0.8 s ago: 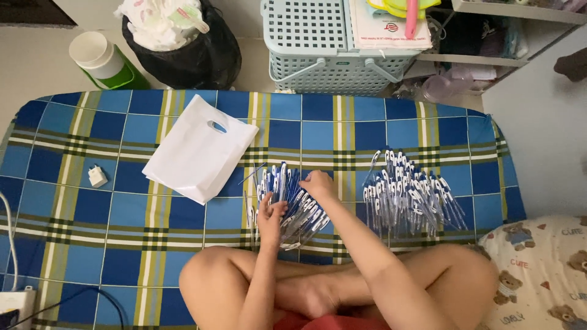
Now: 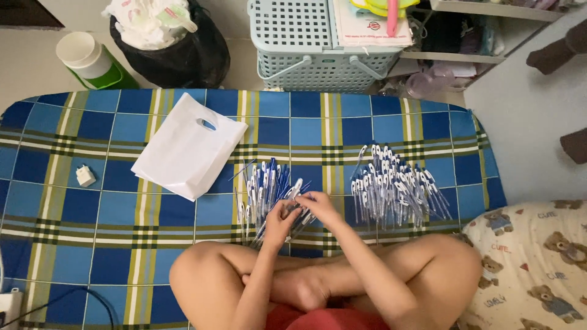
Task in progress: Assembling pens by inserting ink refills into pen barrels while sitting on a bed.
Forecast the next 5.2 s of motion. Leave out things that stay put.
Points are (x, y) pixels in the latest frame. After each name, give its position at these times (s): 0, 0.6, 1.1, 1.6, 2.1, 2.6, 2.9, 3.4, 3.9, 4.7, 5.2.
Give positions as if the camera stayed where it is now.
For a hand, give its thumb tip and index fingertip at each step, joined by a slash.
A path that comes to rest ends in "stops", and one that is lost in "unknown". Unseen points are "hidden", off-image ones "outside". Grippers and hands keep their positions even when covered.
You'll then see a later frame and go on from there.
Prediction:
clear pen barrel with white clip: (285, 212) (286, 214) (267, 212) (268, 214) (280, 215) (283, 217) (283, 218) (284, 218) (280, 218) (280, 218) (278, 214)
thin blue ink refill: (298, 201) (306, 199) (307, 204) (290, 195) (296, 207) (309, 195) (308, 194) (305, 195) (313, 196) (309, 188) hidden
left hand: (302, 210)/(297, 203) (294, 206)/(297, 206) (265, 200)/(273, 197) (270, 204)/(278, 204) (292, 209)/(291, 202) (294, 212)/(294, 211) (295, 214)/(295, 213) (296, 215)/(296, 214) (294, 207)/(297, 205) (301, 211)/(303, 207) (289, 205)/(294, 202)
right hand: (295, 197)/(297, 201) (310, 194)/(308, 200) (304, 206)/(304, 205) (288, 195)/(289, 195) (292, 203)/(293, 208) (320, 179)/(313, 193) (315, 181)/(310, 196) (312, 182)/(307, 197) (337, 182)/(326, 189) (320, 173)/(311, 184) (304, 171)/(299, 172)

